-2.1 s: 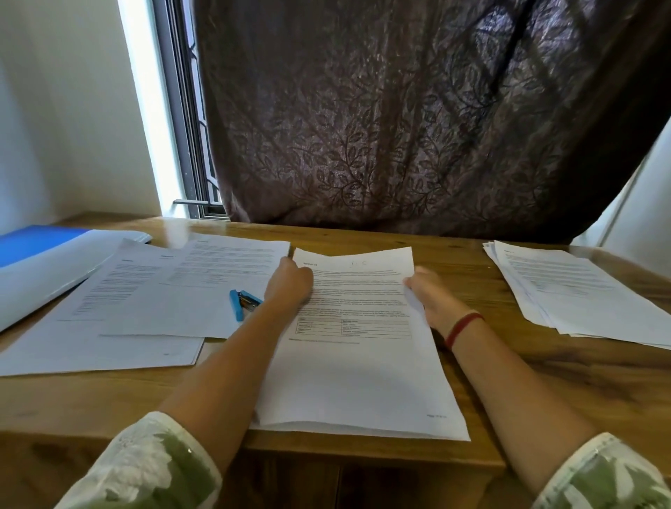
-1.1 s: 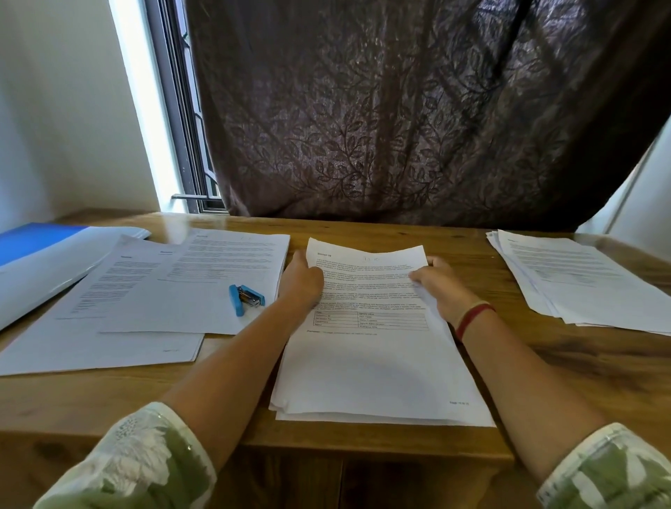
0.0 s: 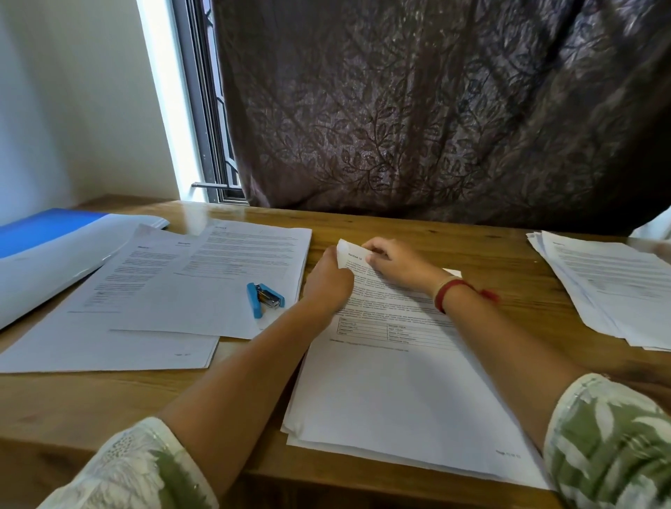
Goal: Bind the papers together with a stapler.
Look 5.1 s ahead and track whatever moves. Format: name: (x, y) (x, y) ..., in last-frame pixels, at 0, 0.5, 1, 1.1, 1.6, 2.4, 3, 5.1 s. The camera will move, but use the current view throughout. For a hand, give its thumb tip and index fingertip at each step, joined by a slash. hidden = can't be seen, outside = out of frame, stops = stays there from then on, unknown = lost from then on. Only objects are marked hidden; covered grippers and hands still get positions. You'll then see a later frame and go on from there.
stack of printed papers: (398, 351) (396, 354) (396, 354) (396, 354) (396, 354) (399, 362) stops
small blue stapler: (263, 298) (263, 298) (263, 298) (263, 298) (263, 298) (263, 298) (263, 298) (342, 198)
left hand: (347, 268)/(344, 248) (345, 272)/(347, 254) (349, 270)/(351, 257) (349, 269)/(356, 262) (348, 269)/(349, 250) (342, 256)/(346, 251) (352, 257)/(356, 253) (348, 250)/(349, 257)
right hand: (364, 255)/(356, 256) (360, 256)/(352, 253) (352, 256)/(351, 256) (353, 258)/(350, 257) (360, 256)/(350, 254) (355, 258)/(348, 258) (350, 254)/(350, 256) (335, 189)/(326, 192)

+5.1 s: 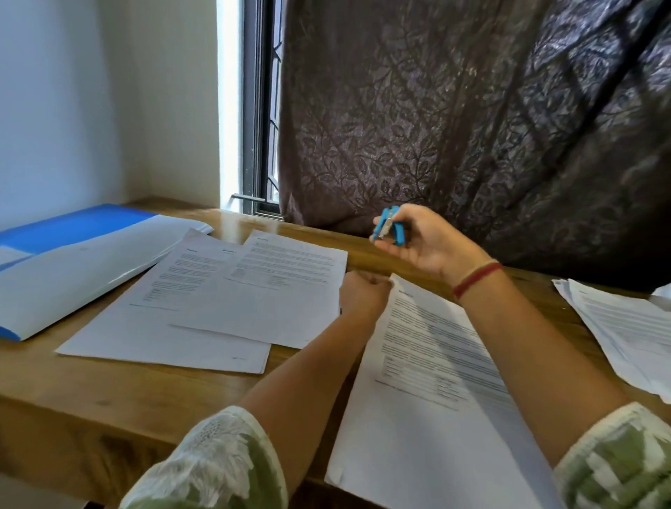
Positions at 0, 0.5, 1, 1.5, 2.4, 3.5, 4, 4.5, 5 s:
stack of printed papers: (435, 394) (435, 394) (433, 394) (433, 391) (427, 391) (426, 391) (424, 401) (422, 396) (418, 395)
small blue stapler: (389, 227) (413, 259) (395, 264) (392, 267) (393, 266) (395, 266) (387, 273) (395, 266) (444, 257)
left hand: (389, 276)/(389, 282) (392, 278)/(395, 286) (394, 279)/(390, 291) (393, 280)/(396, 287) (391, 280)/(393, 283) (392, 256)/(385, 281) (396, 268)/(379, 288) (386, 243)/(388, 281) (388, 286)/(382, 290)
right hand: (388, 219)/(375, 219) (408, 257)/(410, 262) (384, 250)/(392, 259) (389, 260)/(384, 274) (388, 259)/(389, 274) (390, 263)/(391, 278) (384, 273)/(383, 286) (391, 259)/(389, 274) (450, 242)/(436, 256)

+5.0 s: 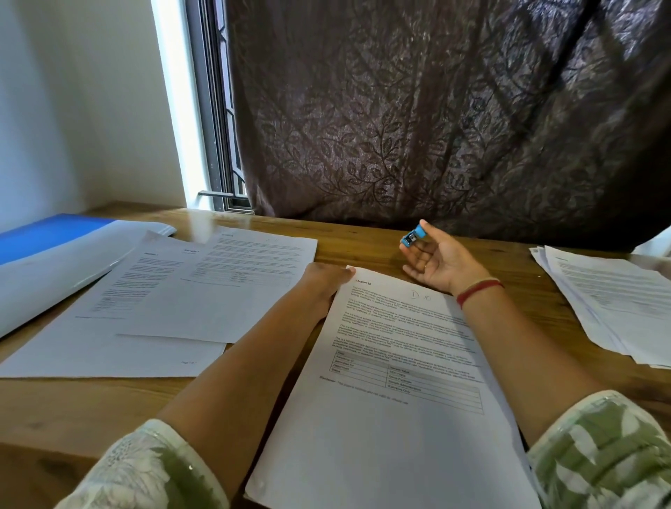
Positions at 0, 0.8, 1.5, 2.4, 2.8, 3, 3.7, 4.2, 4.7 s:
stack of printed papers: (392, 380) (387, 345) (325, 303) (277, 290) stops
small blue stapler: (413, 236) (463, 250) (389, 270) (342, 304) stops
loose stack of printed papers: (612, 300) (612, 300) (612, 300) (612, 300) (612, 300) (612, 300) (569, 301) (538, 296) (519, 294)
left hand: (356, 272)/(351, 277) (340, 272)/(338, 274) (276, 268)/(252, 250) (426, 276)/(429, 241) (595, 328)/(584, 287) (615, 335)/(598, 295) (546, 278)/(556, 298) (548, 282)/(532, 284) (516, 282)/(494, 275)
right hand: (416, 220)/(404, 236) (457, 250)/(458, 264) (387, 269)/(399, 269) (474, 262)/(482, 253) (665, 297)/outside outside (633, 314)/outside (615, 302)/(634, 325) (590, 286)/(594, 310)

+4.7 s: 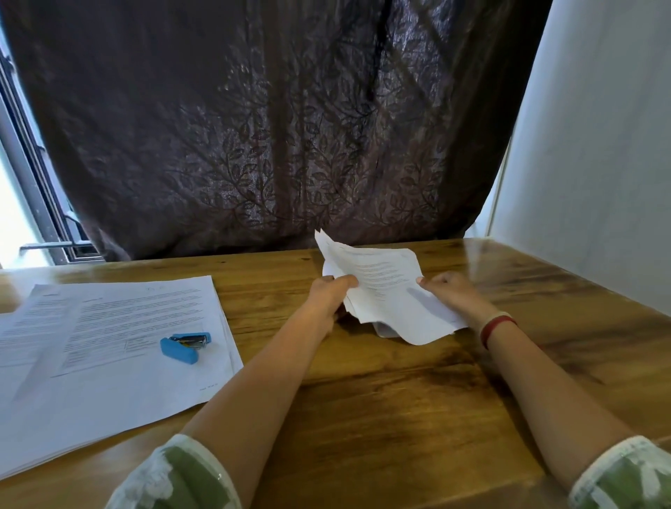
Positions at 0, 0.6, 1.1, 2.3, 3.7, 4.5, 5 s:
loose stack of printed papers: (386, 290) (312, 289) (298, 331) (268, 335) (269, 336) (266, 340) (271, 356)
left hand: (358, 285)/(346, 281) (257, 322)/(266, 288) (213, 302)/(223, 298) (190, 309)/(199, 302) (183, 312)/(171, 281) (189, 286)/(192, 276) (195, 294)/(203, 291)
right hand: (416, 276)/(425, 295) (343, 274)/(342, 270) (317, 301)/(311, 291) (302, 295)/(301, 280) (305, 268)/(300, 280) (295, 283)/(292, 285) (317, 278)/(313, 281)

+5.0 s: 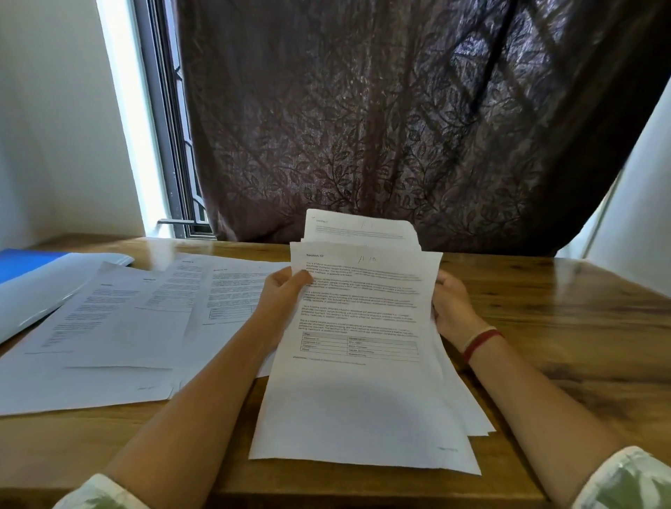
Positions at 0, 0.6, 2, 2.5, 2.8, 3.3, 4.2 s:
loose stack of printed papers: (363, 341) (370, 339) (368, 351) (367, 351) (363, 353) (372, 356) (366, 353)
left hand: (314, 274)/(319, 273) (328, 273)/(322, 267) (327, 284)/(327, 277) (321, 290)/(320, 273) (325, 291)/(307, 262) (326, 288)/(330, 283) (326, 287)/(327, 282)
right hand: (415, 275)/(411, 277) (430, 264)/(430, 266) (424, 264)/(434, 267) (432, 256)/(426, 263) (413, 263)/(412, 277) (453, 242)/(423, 262) (435, 258)/(434, 264)

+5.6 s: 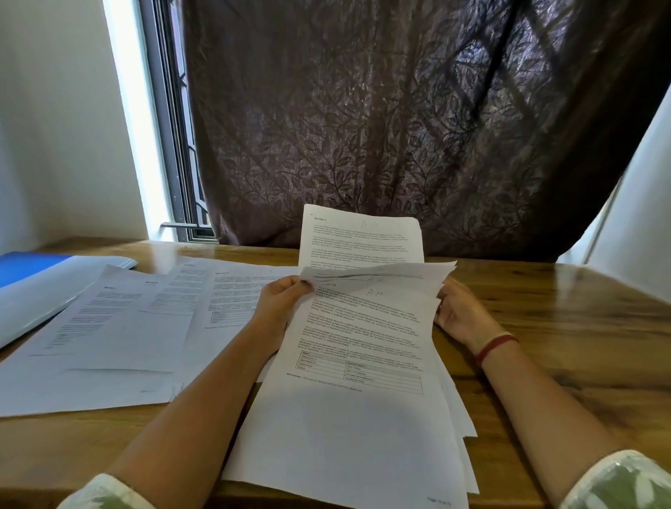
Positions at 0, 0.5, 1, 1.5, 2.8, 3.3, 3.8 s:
loose stack of printed papers: (359, 355) (360, 359) (356, 356) (354, 338) (356, 332) (358, 323) (354, 321)
left hand: (314, 287)/(317, 286) (317, 288)/(323, 280) (309, 285)/(316, 274) (294, 282)/(291, 276) (306, 287)/(306, 267) (310, 289)/(302, 270) (294, 288)/(295, 272)
right hand: (423, 273)/(417, 277) (407, 277)/(416, 283) (420, 272)/(418, 270) (413, 261)/(393, 264) (389, 294)/(396, 278) (394, 287)/(394, 266) (390, 283)/(392, 273)

